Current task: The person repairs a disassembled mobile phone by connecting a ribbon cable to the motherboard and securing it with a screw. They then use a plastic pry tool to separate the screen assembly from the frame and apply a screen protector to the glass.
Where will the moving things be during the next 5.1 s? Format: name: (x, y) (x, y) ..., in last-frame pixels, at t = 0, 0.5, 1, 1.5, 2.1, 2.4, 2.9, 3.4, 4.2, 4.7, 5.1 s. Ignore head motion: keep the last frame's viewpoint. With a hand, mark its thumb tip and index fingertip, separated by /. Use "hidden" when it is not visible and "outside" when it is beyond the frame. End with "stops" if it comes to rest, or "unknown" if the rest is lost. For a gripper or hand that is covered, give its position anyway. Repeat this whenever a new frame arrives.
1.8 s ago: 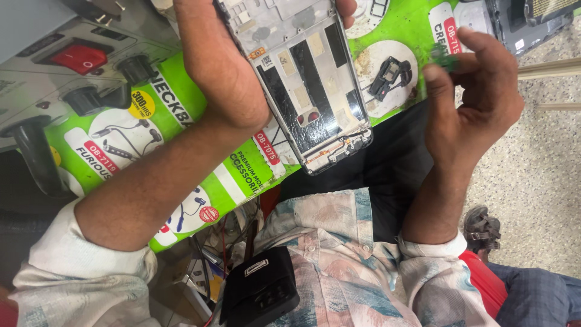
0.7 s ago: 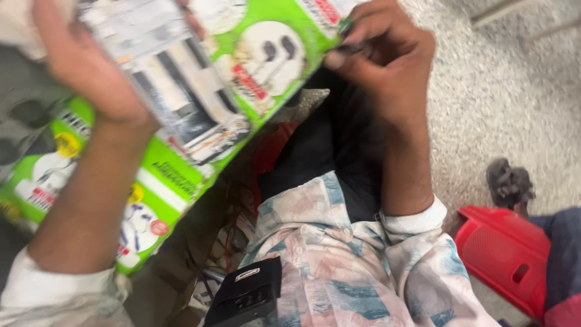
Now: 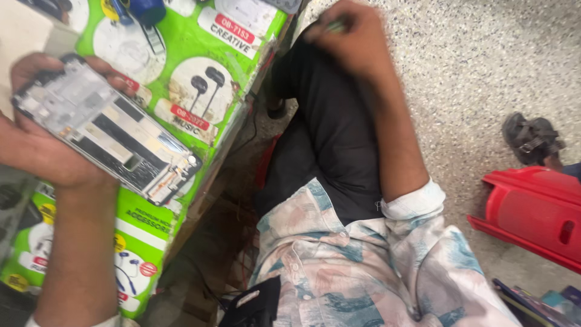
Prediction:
silver phone frame with screen assembly: (107, 129) (88, 134) (97, 97) (142, 99) (169, 101) (175, 111) (183, 132) (158, 175) stops
left hand: outside/(65, 89) outside/(25, 91) outside outside outside/(30, 36) outside/(42, 38) (53, 56)/(63, 29) outside unknown
right hand: (319, 36)/(325, 25) outside (242, 8)/outside (161, 129)/(140, 40) (155, 107)/(142, 47) (149, 110)/(133, 52) (164, 135)/(158, 32) (160, 110)/(140, 59) outside unknown

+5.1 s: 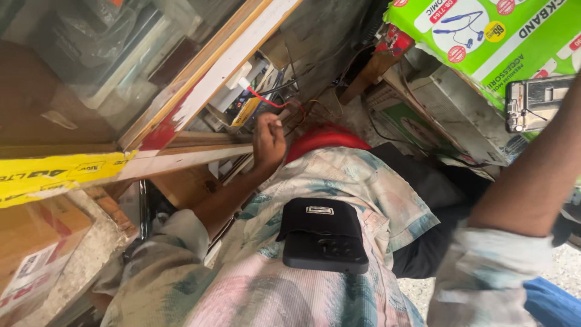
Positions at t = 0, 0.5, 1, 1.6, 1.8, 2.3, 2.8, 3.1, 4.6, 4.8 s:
left hand: (281, 124)/(279, 117) (300, 133)/(300, 140) (300, 134)/(299, 131) (278, 110)/(284, 108) (237, 97)/(254, 95) (255, 100)/(256, 101) (299, 143)/(295, 141) (298, 143)/(296, 141) outside outside

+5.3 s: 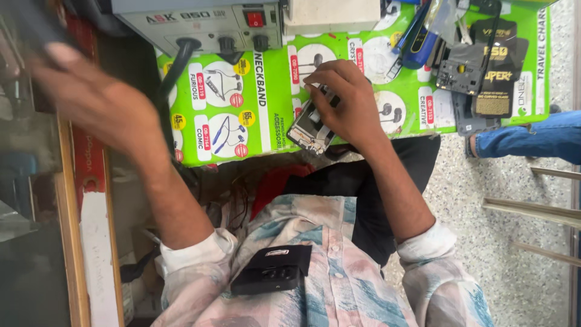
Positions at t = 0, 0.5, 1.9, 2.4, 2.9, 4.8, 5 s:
hot air gun handpiece: (41, 27) (243, 117) (207, 179) (232, 179) (278, 132) hidden hidden
left hand: (69, 67)/(47, 54) (254, 142)/(232, 117) (256, 207)/(222, 189) (264, 204)/(236, 189) (289, 171)/(269, 139) unknown
right hand: (313, 91)/(311, 80) (252, 261)/(237, 250) unknown

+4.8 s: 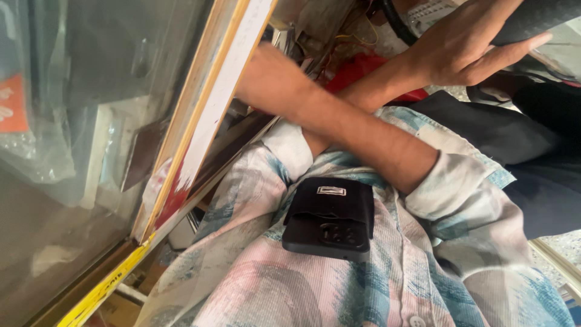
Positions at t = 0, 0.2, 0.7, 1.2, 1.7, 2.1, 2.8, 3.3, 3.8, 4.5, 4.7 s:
black power plug: hidden (263, 41) (241, 51) (215, 62) hidden hidden hidden (128, 3) stops
right hand: (242, 83)/(241, 77) (248, 76)/(255, 71) (261, 58)/(252, 49) (238, 113)/(244, 108) (375, 2)/(381, 7) (401, 57)/(404, 54) (409, 82)/(398, 60) (396, 91)/(390, 66) (401, 81)/(405, 53) (417, 80)/(421, 50) (418, 82)/(420, 61)

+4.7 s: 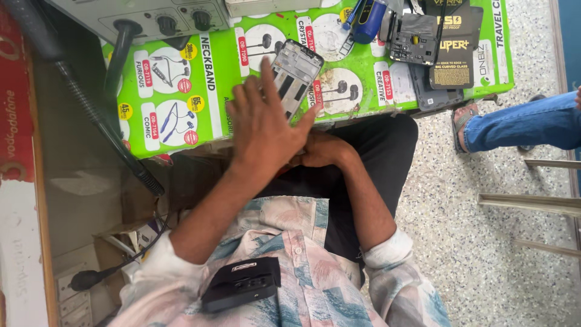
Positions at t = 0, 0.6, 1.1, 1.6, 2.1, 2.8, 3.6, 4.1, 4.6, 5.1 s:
silver phone frame with screen assembly: (289, 84) (346, 62) (297, 56) (307, 79) (306, 72) (323, 44) (332, 50) (325, 57) stops
black screen protector with gold lettering: (451, 39) (451, 39) (451, 39) (451, 39) (451, 39) (474, 44) (429, 93) (415, 89) (414, 95) (416, 108)
left hand: (308, 111)/(258, 63) (340, 109)/(317, 49) (312, 69)/(319, 65) (331, 97)/(339, 108) (326, 90)/(338, 98) (330, 72)/(356, 82) (337, 84)/(365, 79) (335, 84)/(358, 82) (334, 83)/(354, 83) (333, 83)/(353, 84)
right hand: (291, 165)/(285, 152) (323, 143)/(319, 136) (387, 122)/(384, 117) (441, 37)/(451, 35) (473, 17)/(485, 17) (469, 66)/(484, 62) (364, 95)/(369, 92) (357, 94)/(362, 92) (356, 97)/(362, 93) (355, 100)/(358, 93)

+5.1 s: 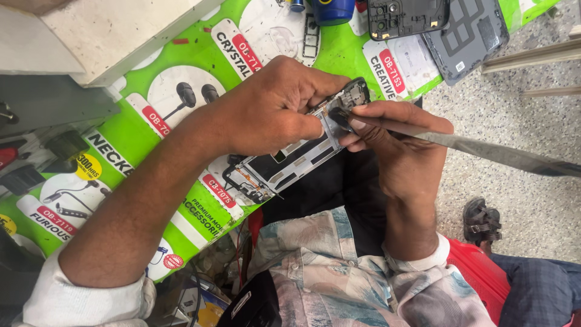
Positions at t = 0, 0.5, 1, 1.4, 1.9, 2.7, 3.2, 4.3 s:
black screen protector with gold lettering: (468, 145) (470, 122) (464, 131) (450, 137) (445, 136) (446, 123) (450, 117) (436, 82)
left hand: (320, 129)/(355, 123) (325, 129)/(357, 124) (322, 127)/(356, 124) (322, 127)/(353, 121) (324, 126)/(341, 118) (310, 124)/(340, 116) (316, 124)/(344, 117) (317, 124)/(344, 112)

